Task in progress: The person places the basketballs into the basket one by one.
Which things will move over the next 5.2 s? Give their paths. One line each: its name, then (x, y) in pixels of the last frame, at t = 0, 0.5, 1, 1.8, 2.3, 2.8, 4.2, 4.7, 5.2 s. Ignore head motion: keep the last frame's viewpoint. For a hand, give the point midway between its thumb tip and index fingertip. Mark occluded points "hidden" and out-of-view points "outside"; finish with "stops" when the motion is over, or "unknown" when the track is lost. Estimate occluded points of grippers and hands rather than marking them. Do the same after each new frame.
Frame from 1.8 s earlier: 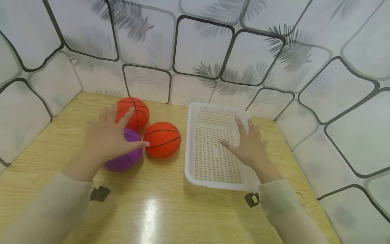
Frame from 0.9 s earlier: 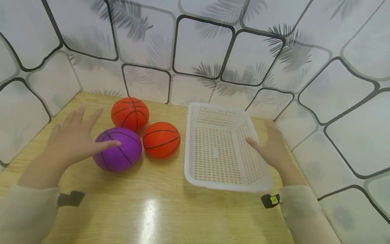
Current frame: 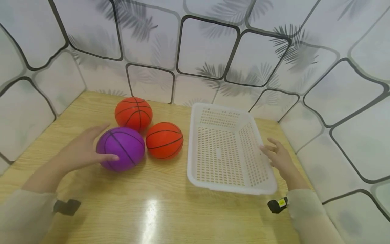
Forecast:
purple basketball: (121, 148) (120, 149) (119, 149) (115, 147) (120, 135) (136, 124) (201, 114) (219, 113) (233, 113)
left hand: (114, 139) (116, 143) (115, 143) (106, 142) (112, 129) (128, 118) (196, 107) (214, 107) (230, 107)

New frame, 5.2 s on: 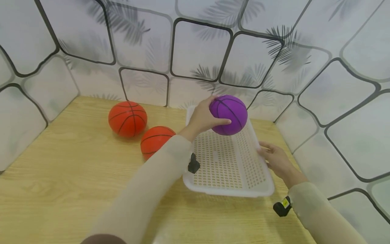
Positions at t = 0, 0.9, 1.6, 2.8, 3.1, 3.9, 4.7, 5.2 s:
purple basketball: (228, 115) (230, 126) (228, 133) (224, 131) stops
left hand: (225, 109) (227, 121) (227, 126) (215, 107) (199, 103) (155, 98) (128, 110) (128, 115)

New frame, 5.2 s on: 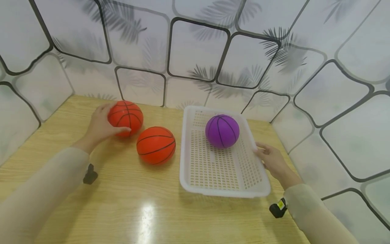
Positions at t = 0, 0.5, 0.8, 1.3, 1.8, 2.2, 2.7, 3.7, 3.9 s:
orange basketball: (125, 119) (122, 117) (120, 117) (119, 108) (130, 99) (152, 97) (182, 101) (230, 135) (233, 140)
left hand: (124, 115) (119, 115) (118, 114) (116, 104) (126, 94) (148, 93) (178, 96) (225, 129) (229, 135)

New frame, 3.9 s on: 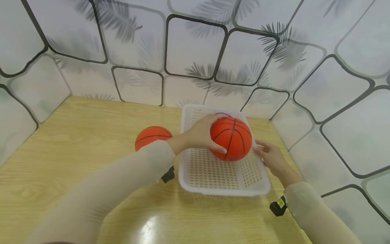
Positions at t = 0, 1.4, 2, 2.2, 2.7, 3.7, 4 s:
orange basketball: (231, 139) (234, 165) (234, 168) (228, 167) stops
left hand: (227, 133) (231, 159) (230, 157) (227, 149) (214, 129) (162, 116) (153, 121)

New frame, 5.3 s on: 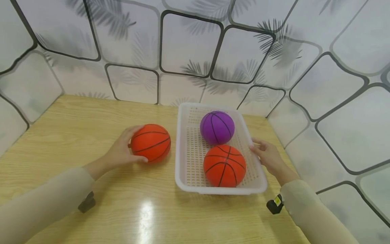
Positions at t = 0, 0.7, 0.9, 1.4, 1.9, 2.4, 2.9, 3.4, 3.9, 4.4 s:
orange basketball: (151, 143) (149, 142) (148, 138) (148, 122) (160, 113) (185, 117) (196, 125) (199, 130) (203, 132) (201, 134)
left hand: (147, 143) (145, 139) (143, 134) (142, 117) (155, 106) (181, 109) (194, 116) (199, 122) (199, 127) (193, 132)

